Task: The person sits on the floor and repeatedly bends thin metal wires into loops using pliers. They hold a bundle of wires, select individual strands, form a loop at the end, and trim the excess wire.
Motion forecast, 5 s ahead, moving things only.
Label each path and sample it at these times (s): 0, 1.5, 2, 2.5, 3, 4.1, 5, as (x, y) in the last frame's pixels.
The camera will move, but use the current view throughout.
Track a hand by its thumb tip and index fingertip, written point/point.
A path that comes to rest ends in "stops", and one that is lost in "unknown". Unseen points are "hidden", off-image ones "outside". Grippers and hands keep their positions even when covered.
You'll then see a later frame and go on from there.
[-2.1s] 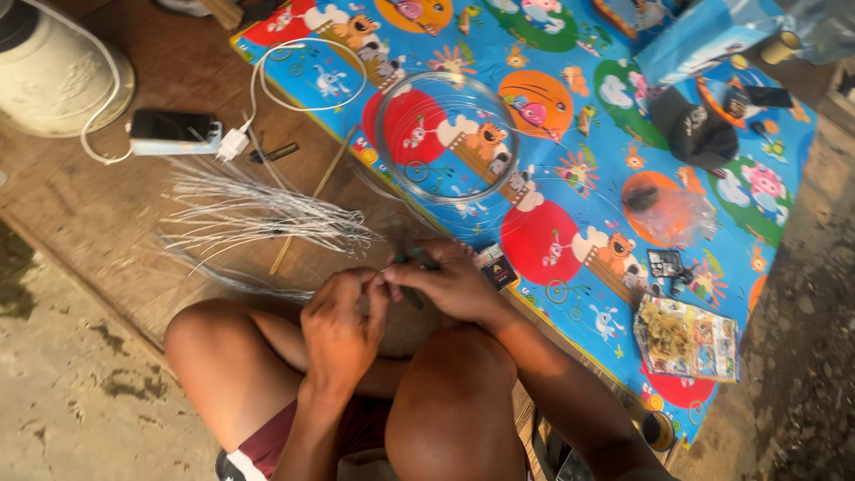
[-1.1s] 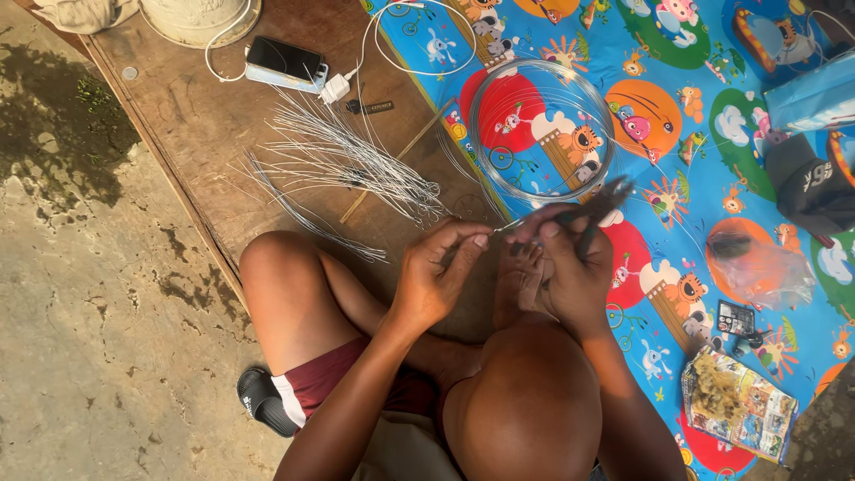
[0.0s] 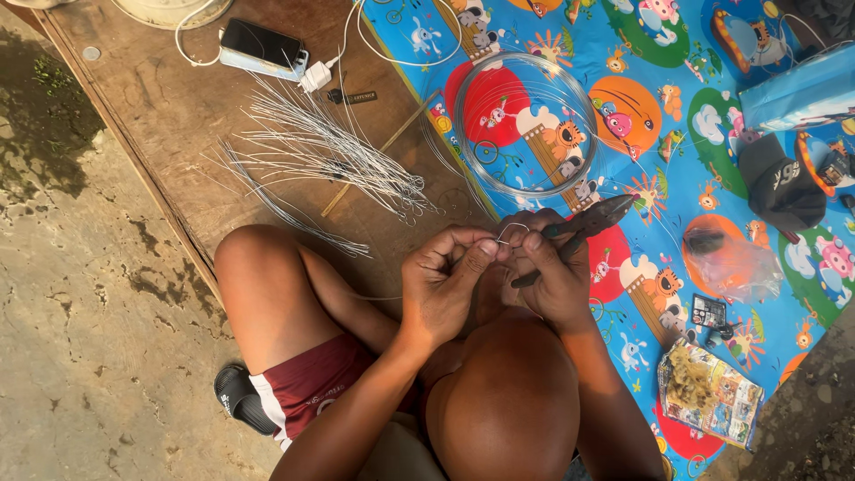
dark-handled pliers: (585, 227) (503, 210) (468, 187) (508, 224) (599, 264) (645, 238) (688, 265)
thin silver wire strand: (497, 240) (401, 223) hidden hidden hidden hidden hidden
left hand: (488, 245)/(495, 238) (317, 230)/(345, 212) (307, 154)/(314, 103) (350, 211)/(344, 170) (340, 176)/(341, 161) (345, 178)/(350, 170) (350, 184)/(356, 173)
right hand: (534, 239)/(528, 231) (486, 218)/(483, 217) (453, 195)/(451, 199) (488, 229)/(484, 228) (584, 265)/(591, 273) (639, 244)/(642, 251) (672, 284)/(662, 292)

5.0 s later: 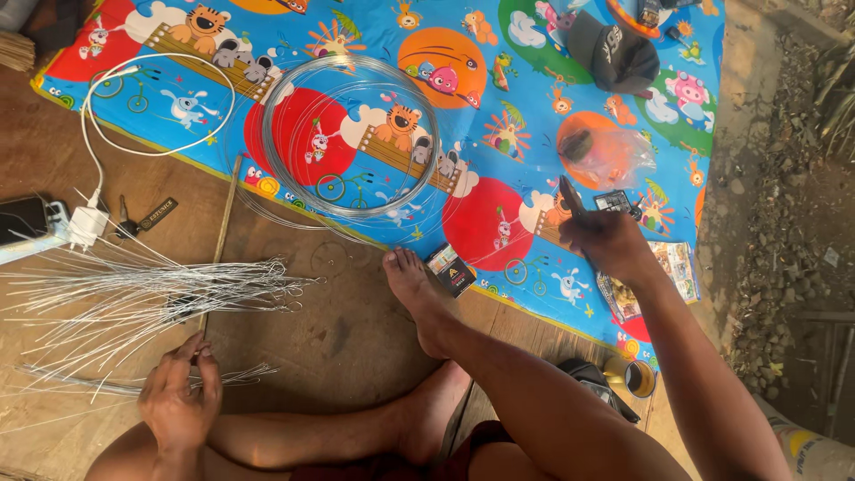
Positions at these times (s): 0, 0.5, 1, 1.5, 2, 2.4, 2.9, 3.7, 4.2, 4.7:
dark-handled pliers: (573, 203) (567, 233) (575, 227) (592, 247) (455, 297) (454, 294) (452, 284) (480, 266) (508, 245) (570, 230)
thin silver wire strand: (548, 278) (518, 308) (412, 349) (380, 320) (357, 301) (354, 289) (346, 276) (330, 274) (328, 301) (333, 353)
left hand: (202, 349)/(199, 333) (217, 361)/(217, 349) (312, 329)/(305, 301) (302, 264)/(309, 249) (235, 284)/(245, 276) (214, 296)/(222, 289) (224, 290)/(235, 277) (241, 320)/(251, 303) (245, 356)/(233, 339) (316, 383)/(311, 386)
right hand: (570, 231)/(566, 239) (571, 238)/(550, 251) (596, 285)/(555, 284) (580, 310)/(555, 306) (469, 337)/(458, 321) (444, 327)/(446, 315) (446, 320)/(447, 308) (452, 300)/(454, 284) (476, 266)/(480, 254) (533, 256)/(533, 238)

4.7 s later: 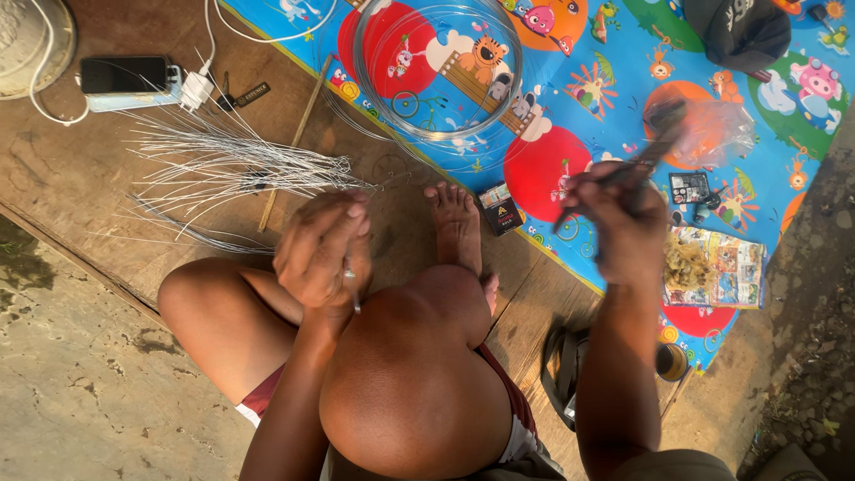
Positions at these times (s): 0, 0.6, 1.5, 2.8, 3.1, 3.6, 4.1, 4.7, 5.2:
dark-handled pliers: (635, 167) (561, 193) (430, 129) (444, 158) (400, 207) (387, 207) stops
thin silver wire strand: (385, 184) (336, 149) (345, 170) (297, 176) (276, 152) (340, 181) (349, 191) stops
left hand: (364, 207)/(361, 201) (325, 169)/(328, 140) (340, 196)/(320, 166) (310, 182)/(302, 189) (264, 175)/(263, 186) (313, 197)/(291, 197) (326, 209)/(289, 199) stops
right hand: (588, 186)/(594, 169) (549, 202)/(571, 183) (377, 172)/(368, 151) (346, 153)/(350, 108) (362, 218)/(361, 188) (368, 231)/(358, 204) (372, 234)/(375, 222) stops

